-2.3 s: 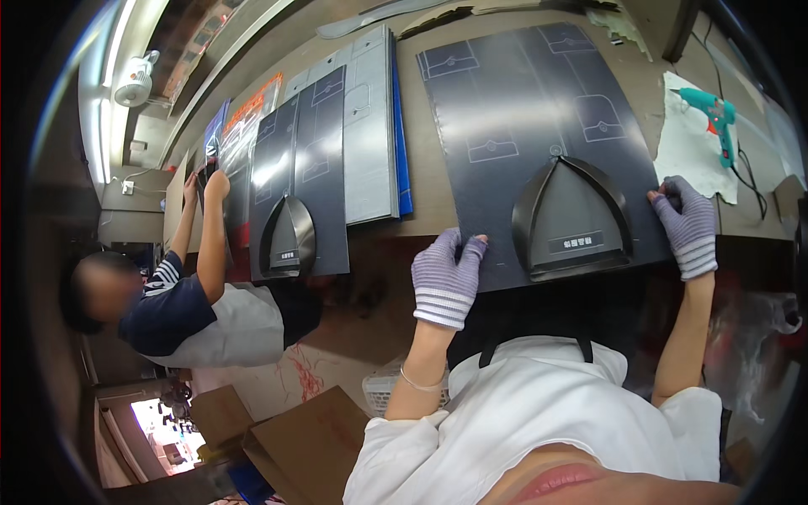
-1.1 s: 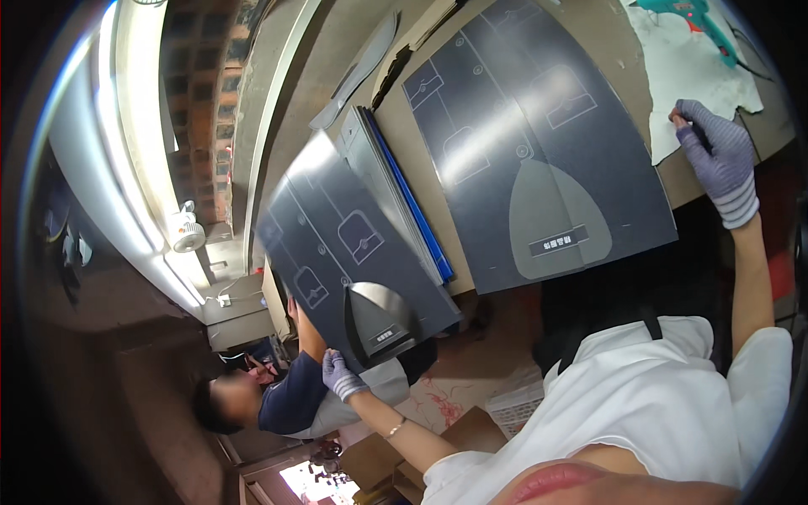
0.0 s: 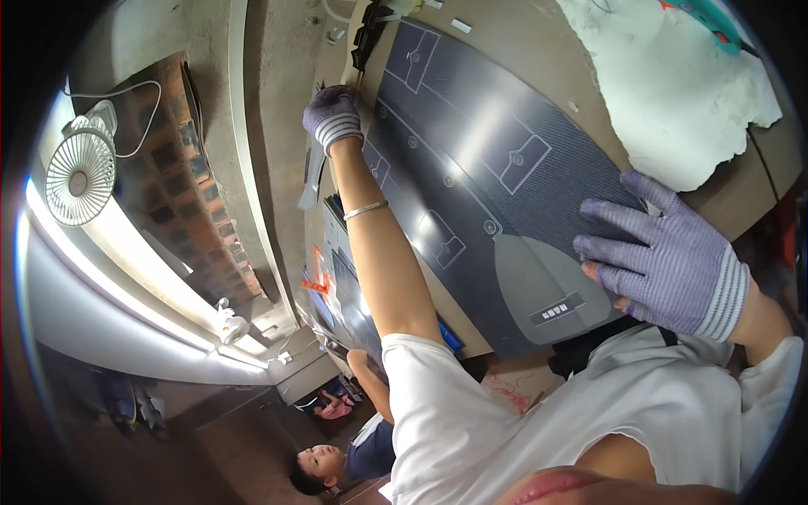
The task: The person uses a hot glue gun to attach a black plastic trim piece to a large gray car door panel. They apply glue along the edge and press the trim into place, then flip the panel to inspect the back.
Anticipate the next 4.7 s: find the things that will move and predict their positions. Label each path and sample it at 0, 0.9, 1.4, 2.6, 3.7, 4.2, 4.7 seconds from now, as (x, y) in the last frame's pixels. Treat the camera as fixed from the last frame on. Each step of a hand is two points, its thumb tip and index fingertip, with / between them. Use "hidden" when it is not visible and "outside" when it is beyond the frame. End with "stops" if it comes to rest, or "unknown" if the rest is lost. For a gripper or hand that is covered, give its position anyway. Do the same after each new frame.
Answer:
black collar strip with tan back: (360, 57) (566, 247) (533, 240) (535, 230) (534, 229) (458, 239) (564, 253)
teal hot glue gun: (707, 18) outside (781, 242) (640, 250) (676, 211) hidden hidden
left hand: (346, 91)/(340, 91) (552, 296)/(541, 274) (518, 286)/(513, 279) (508, 281)/(505, 271) (505, 285)/(504, 272) (443, 318)/(438, 312) (484, 299)/(483, 289)
right hand: (622, 301)/(597, 267) outside (724, 291)/(739, 203) (619, 270)/(640, 243) (654, 229)/(670, 190) unknown

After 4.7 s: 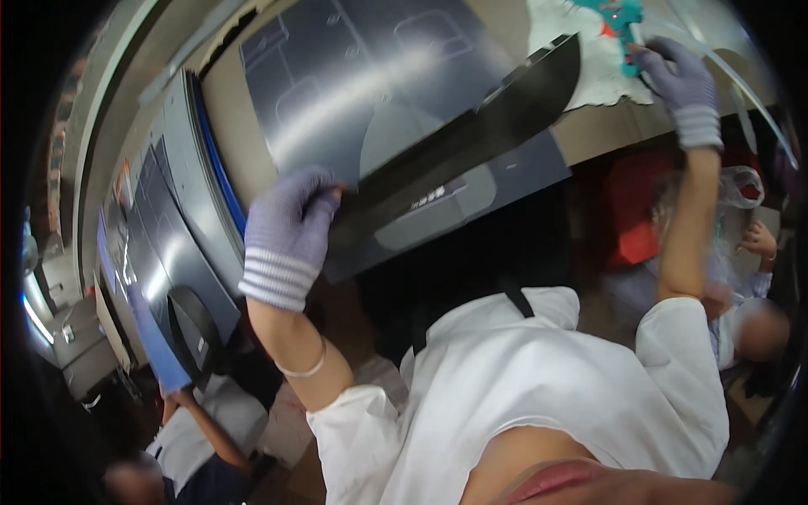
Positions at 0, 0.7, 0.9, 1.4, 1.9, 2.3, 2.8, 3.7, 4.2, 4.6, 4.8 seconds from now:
black collar strip with tan back: (442, 158) (440, 200) (462, 246) (448, 230) (445, 227) (434, 235) (444, 221) (448, 234) (454, 245) (448, 240) (449, 236)
teal hot glue gun: (621, 18) (613, 38) stops
left hand: (331, 199)/(335, 184) (375, 232)/(374, 209) (402, 283)/(405, 272) (393, 266)/(389, 253) (385, 263)/(389, 250) (384, 270)/(392, 246) (385, 263)/(392, 240) (374, 272)/(384, 245) (394, 268)/(392, 261) (395, 270)/(391, 266) (394, 269)/(397, 254)
right hand: (635, 47)/(647, 45) (525, 166)/(501, 147) (545, 215)/(532, 214) (524, 198)/(512, 200) (525, 196)/(507, 193) (502, 215)/(456, 207) (517, 194)/(489, 179) (553, 241)/(550, 236) (541, 240)/(515, 229) (541, 217)/(505, 208) (540, 213)/(505, 204)

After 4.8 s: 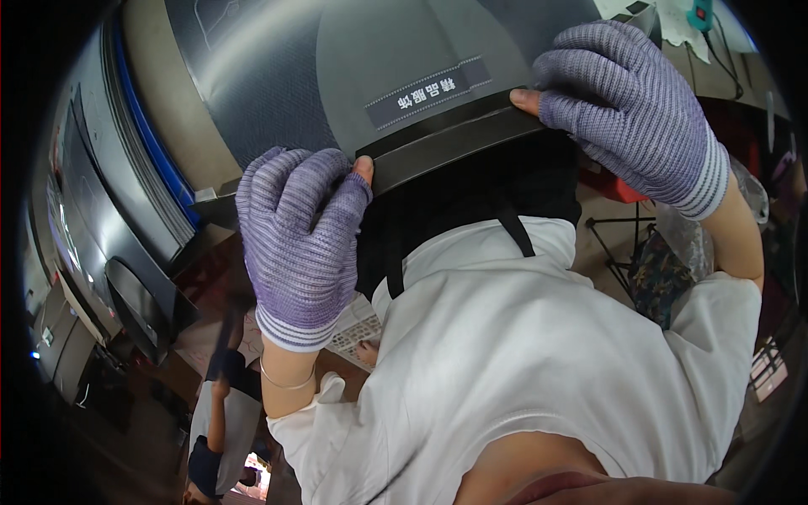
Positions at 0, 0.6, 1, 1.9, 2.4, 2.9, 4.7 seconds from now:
black collar strip with tan back: (444, 141) (468, 130) (466, 134) (488, 136) (488, 144) (491, 146) (463, 140)
left hand: (367, 193)/(370, 172) (400, 173)/(446, 104) (409, 179)/(438, 118) (418, 173)/(451, 124) (437, 190)/(452, 146) (440, 186)/(467, 143) (508, 159)/(525, 153)
right hand: (567, 118)/(526, 101) (571, 120)/(535, 96) (565, 110)/(536, 82) (579, 124)/(559, 95) (573, 149)/(556, 89) (561, 161)/(553, 108) unknown

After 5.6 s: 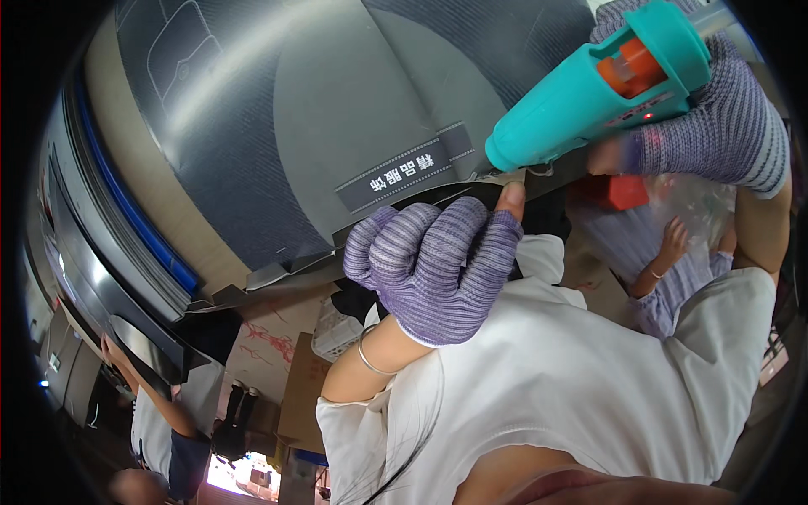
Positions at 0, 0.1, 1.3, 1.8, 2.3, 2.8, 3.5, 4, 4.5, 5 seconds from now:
black collar strip with tan back: (436, 193) (433, 194) (454, 178) (467, 174) (464, 171) (463, 175) (448, 196) (424, 211) (427, 239) (427, 213)
teal hot glue gun: (606, 88) (605, 87) (734, 50) (711, 51) hidden hidden hidden hidden hidden hidden
left hand: (491, 201)/(506, 211) (487, 203)/(501, 214) (464, 213)/(482, 191) (484, 203)/(483, 189) (469, 208)/(491, 162) (435, 221)/(445, 172) (384, 247)/(375, 235) (341, 268)/(328, 237) (281, 265)/(302, 238) (279, 237)/(290, 210)

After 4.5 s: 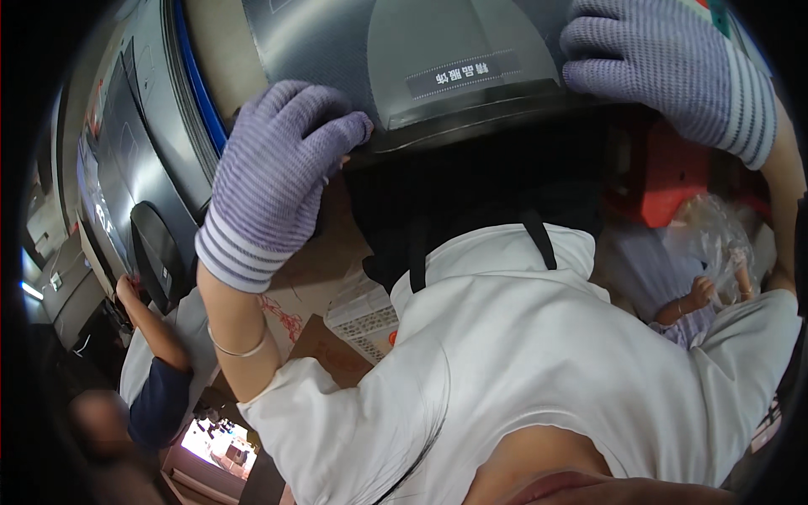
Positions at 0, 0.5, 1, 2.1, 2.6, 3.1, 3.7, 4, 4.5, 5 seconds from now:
black collar strip with tan back: (470, 122) (472, 99) (462, 99) (465, 90) (455, 89) (462, 90) stops
left hand: (330, 148)/(358, 121) (337, 120)/(354, 99) (355, 60)/(304, 16) (368, 3)/outside outside outside outside outside outside outside
right hand: (595, 86)/(573, 64) (592, 41)/outside (535, 12)/outside outside outside (482, 33)/outside (481, 24)/outside outside outside outside

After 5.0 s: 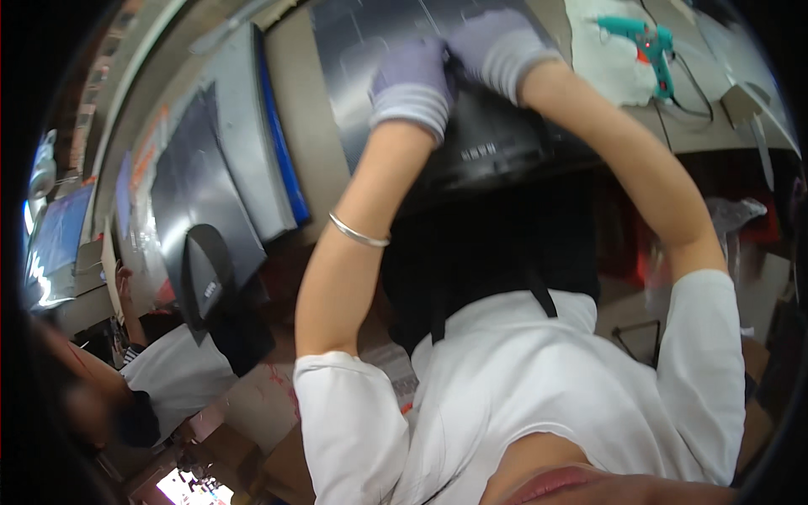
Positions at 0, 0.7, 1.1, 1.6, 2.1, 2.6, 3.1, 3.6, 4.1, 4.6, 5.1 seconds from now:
black collar strip with tan back: (486, 177) (484, 170) (482, 177) (479, 189) (478, 195) (481, 190) (479, 193) (467, 191) (460, 184) (464, 183) (466, 182)
teal hot glue gun: (646, 44) (646, 44) (646, 44) (646, 44) (646, 44) (648, 45) (585, 62) (497, 134) (497, 105) (508, 87) (504, 89)
left hand: (449, 67)/(437, 53) (403, 122)/(384, 97) (406, 143)/(397, 123) (401, 150)/(396, 130) (404, 153)/(402, 119) (396, 144)/(386, 114) (364, 142)/(340, 115) (373, 142)/(346, 114) (362, 138)/(343, 111) stops
right hand: (460, 60)/(459, 49) (536, 99)/(533, 59) (523, 107)/(505, 81) (464, 90)/(446, 75) (443, 97)/(441, 93) (672, 70)/(676, 63) (596, 99)/(579, 62) (506, 175)/(497, 114) (496, 141)/(496, 90) (498, 120)/(512, 86) (491, 120)/(504, 86)

